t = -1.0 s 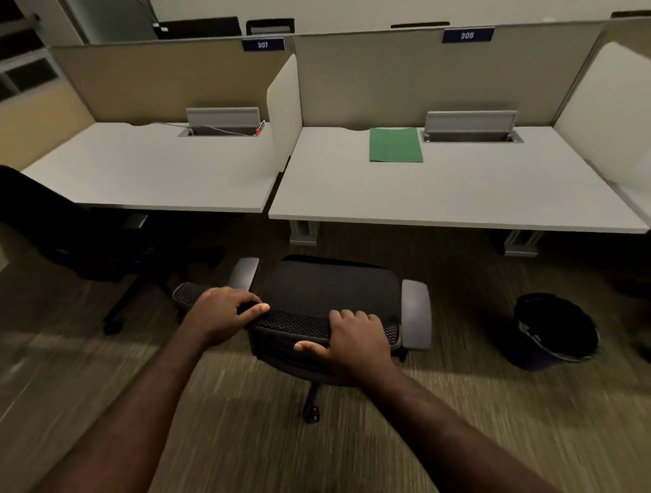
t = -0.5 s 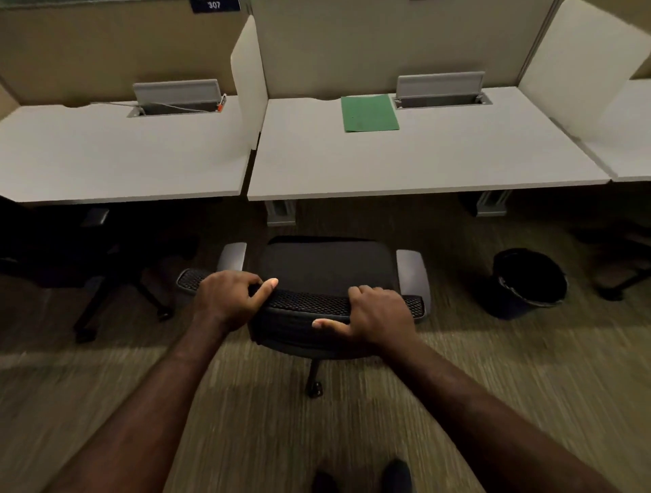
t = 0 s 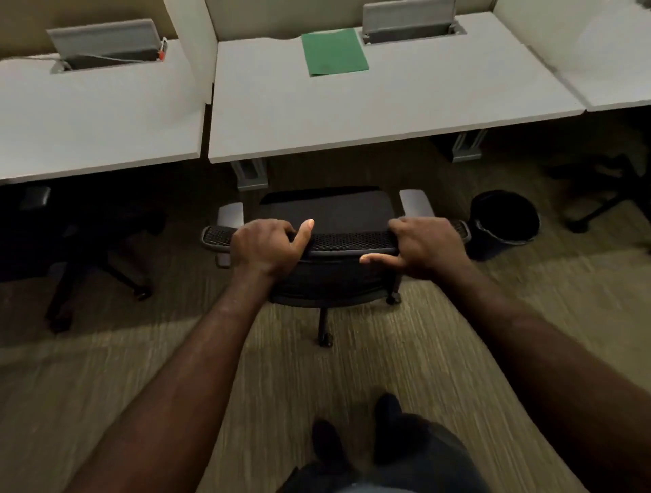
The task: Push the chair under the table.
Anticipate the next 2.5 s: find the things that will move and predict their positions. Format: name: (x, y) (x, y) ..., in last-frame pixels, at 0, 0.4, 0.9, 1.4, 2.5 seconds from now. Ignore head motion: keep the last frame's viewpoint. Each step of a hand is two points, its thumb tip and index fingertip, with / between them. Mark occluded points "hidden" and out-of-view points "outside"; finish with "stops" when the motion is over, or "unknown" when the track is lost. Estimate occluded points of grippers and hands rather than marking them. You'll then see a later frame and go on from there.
black mesh-back office chair: (331, 254) (373, 221) (405, 173) (412, 128) (424, 97)
left hand: (310, 220)/(288, 237) (358, 189)/(333, 212) (390, 140)/(365, 158) (397, 98)/(378, 118) (402, 71)/(389, 90)
right hand: (362, 259)/(397, 240) (409, 217)/(432, 201) (433, 166)/(453, 156) (443, 116)/(459, 111) (449, 81)/(462, 81)

